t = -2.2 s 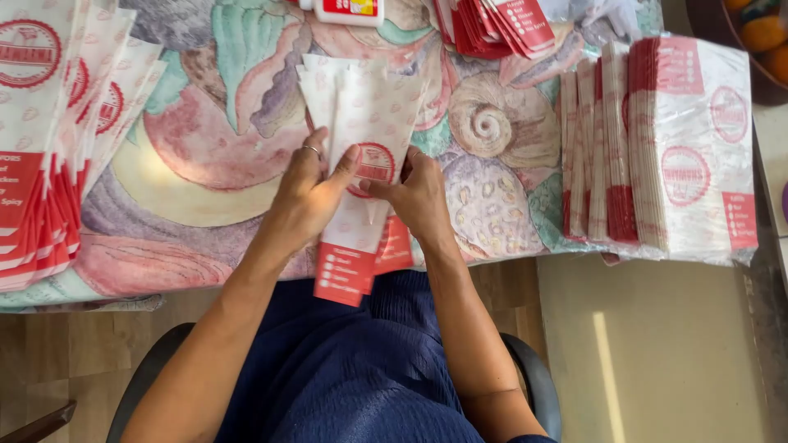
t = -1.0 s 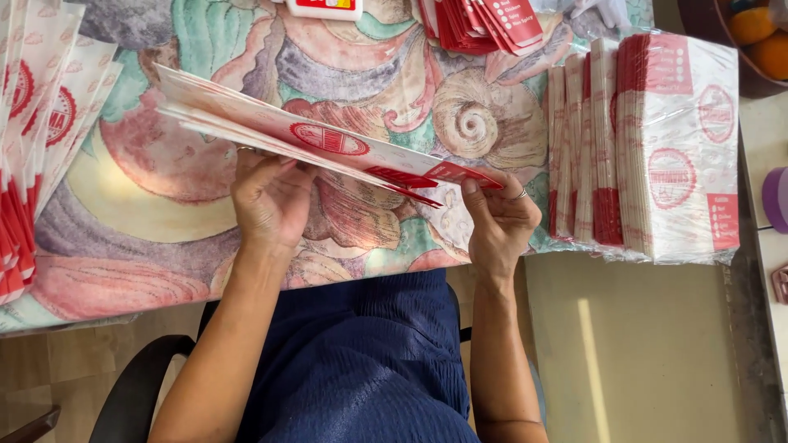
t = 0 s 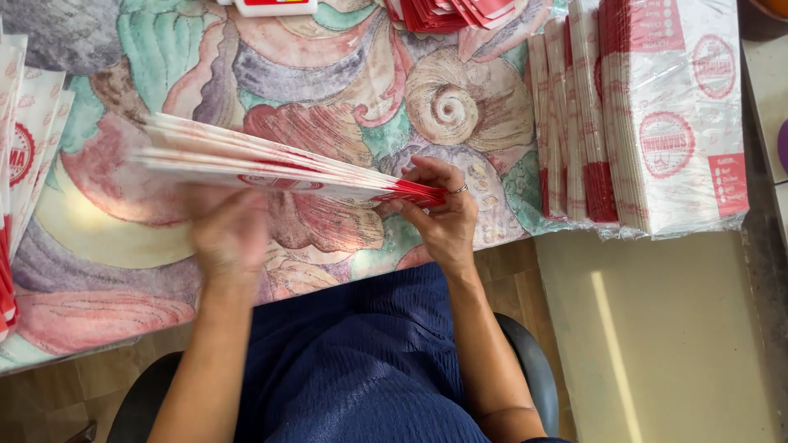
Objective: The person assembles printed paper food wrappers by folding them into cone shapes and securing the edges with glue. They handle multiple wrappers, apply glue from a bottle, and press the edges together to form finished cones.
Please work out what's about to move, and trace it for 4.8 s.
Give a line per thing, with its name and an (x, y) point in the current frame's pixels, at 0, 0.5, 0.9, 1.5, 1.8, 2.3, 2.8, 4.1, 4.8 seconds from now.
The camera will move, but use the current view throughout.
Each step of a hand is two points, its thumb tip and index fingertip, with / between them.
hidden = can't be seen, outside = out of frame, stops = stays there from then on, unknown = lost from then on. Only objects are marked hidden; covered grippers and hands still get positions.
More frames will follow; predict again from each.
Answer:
bunch of red and white paper wrappers: (293, 166) (304, 219) (313, 213) stops
left hand: (262, 196)/(208, 143) (264, 230)/(190, 148) (261, 216)/(201, 149) (263, 211)/(206, 151) (261, 206)/(211, 151) (259, 206)/(210, 155) (260, 217)/(210, 157) (263, 213)/(214, 160) (260, 212)/(216, 164)
right hand: (389, 207)/(419, 158) (463, 234)/(469, 184) (447, 188)/(448, 188) (450, 213)/(443, 208) (447, 214)/(442, 210) (441, 196)/(446, 191) (456, 220)/(453, 219) (446, 212)/(460, 202) (449, 208)/(453, 206)

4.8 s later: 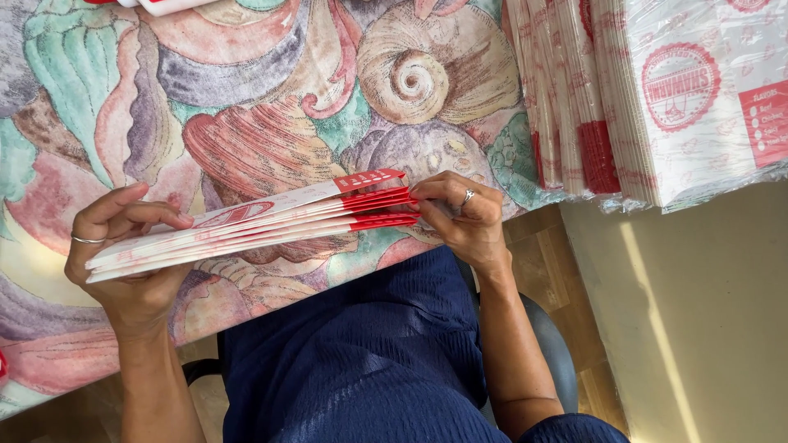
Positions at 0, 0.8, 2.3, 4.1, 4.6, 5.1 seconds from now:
bunch of red and white paper wrappers: (252, 229) (253, 227) (256, 226) (263, 241) outside outside
left hand: (203, 234)/(138, 193) (208, 233)/(143, 194) (208, 235)/(145, 194) (232, 279)/(202, 248) unknown
right hand: (411, 199)/(416, 197) (415, 203)/(420, 193) (420, 199)/(424, 200) (424, 213)/(416, 213) (500, 371)/(503, 285) outside

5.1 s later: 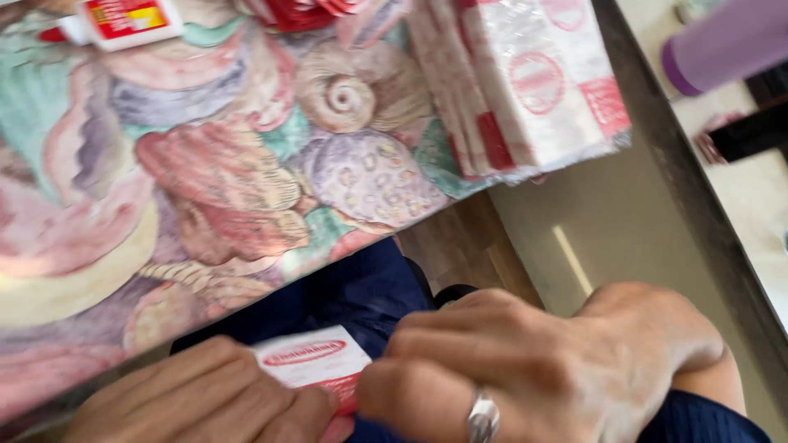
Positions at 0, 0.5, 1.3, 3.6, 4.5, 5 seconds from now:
bunch of red and white paper wrappers: (314, 363) (222, 355) (175, 302) hidden hidden hidden
left hand: (353, 417)/(311, 398) (236, 383)/(241, 378) (157, 271)/(103, 336) outside outside unknown
right hand: (397, 415)/(363, 397) (248, 374)/(255, 347) (190, 280)/(196, 260) outside outside outside

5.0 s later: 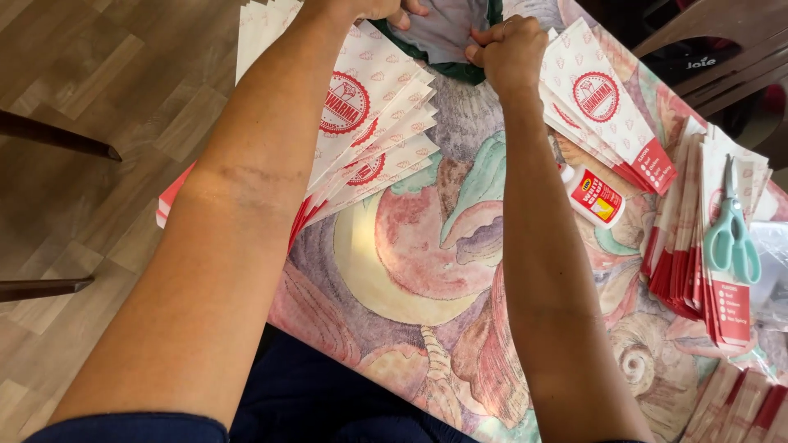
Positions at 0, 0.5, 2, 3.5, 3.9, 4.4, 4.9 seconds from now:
grey cloth with dark green border: (446, 31) (449, 46) hidden hidden hidden hidden hidden
red and white shawarma wrapper: hidden hidden (578, 359) (598, 374) (683, 426) stops
red and white shawarma wrapper: hidden hidden (511, 305) (515, 305) (554, 342) (580, 369) (587, 374)
right hand: (466, 54)/(475, 37) (497, 84)/(490, 16) outside outside outside outside outside

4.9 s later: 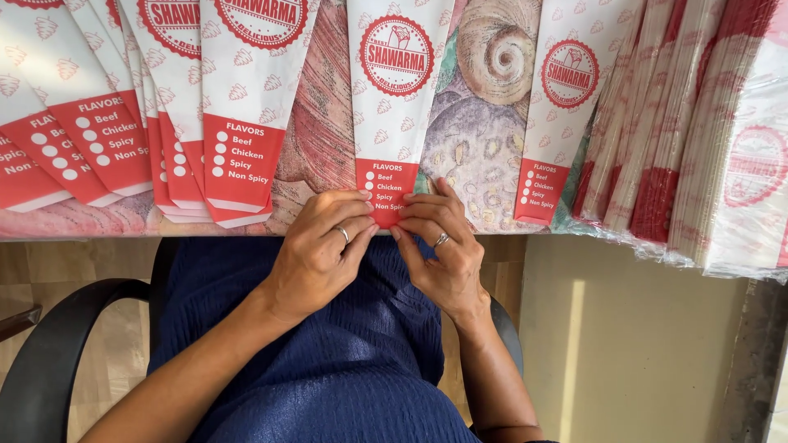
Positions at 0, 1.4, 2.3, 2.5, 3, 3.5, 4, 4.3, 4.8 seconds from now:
red and white shawarma wrapper: (394, 94) (510, 97) stops
red and white shawarma wrapper: (254, 62) (254, 62) (381, 91) stops
left hand: (377, 222)/(375, 220) (456, 212)/(490, 185) (361, 241)/(362, 221) (360, 227)/(363, 220) (364, 223)/(359, 222) (358, 217)/(349, 224) (365, 217)/(360, 210) (353, 216)/(359, 215) (368, 217)/(360, 211)
right hand: (390, 224)/(398, 225) (554, 221)/(560, 204) (369, 238)/(380, 214) (375, 236)/(382, 226) (379, 224)/(384, 225) (377, 222)/(386, 225) (377, 220)/(387, 219) (385, 218)/(391, 218) (388, 217)/(391, 218)

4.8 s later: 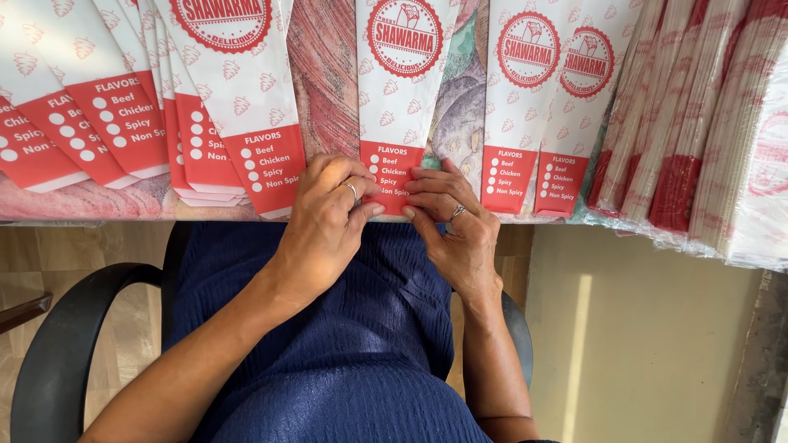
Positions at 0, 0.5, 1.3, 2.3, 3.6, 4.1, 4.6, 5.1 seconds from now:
red and white shawarma wrapper: (400, 75) (413, 77) (472, 82) stops
red and white shawarma wrapper: (239, 62) (239, 62) (237, 60) (363, 70) (413, 72) stops
red and white shawarma wrapper: hidden hidden hidden (223, 35) (223, 35) (223, 35) (184, 32) (301, 57)
left hand: (381, 203)/(374, 197) (400, 202)/(413, 180) (318, 165)/(341, 131) (353, 210)/(352, 208) (383, 202)/(406, 184) (184, 128)/(202, 81) (188, 115)/(185, 77) (149, 128)/(178, 90)
right hand: (403, 202)/(406, 203) (492, 202)/(494, 190) (491, 208)/(499, 194) (369, 215)/(372, 209) (443, 203)/(454, 184) (346, 205)/(343, 181) (267, 210)/(258, 171) (315, 221)/(314, 184)

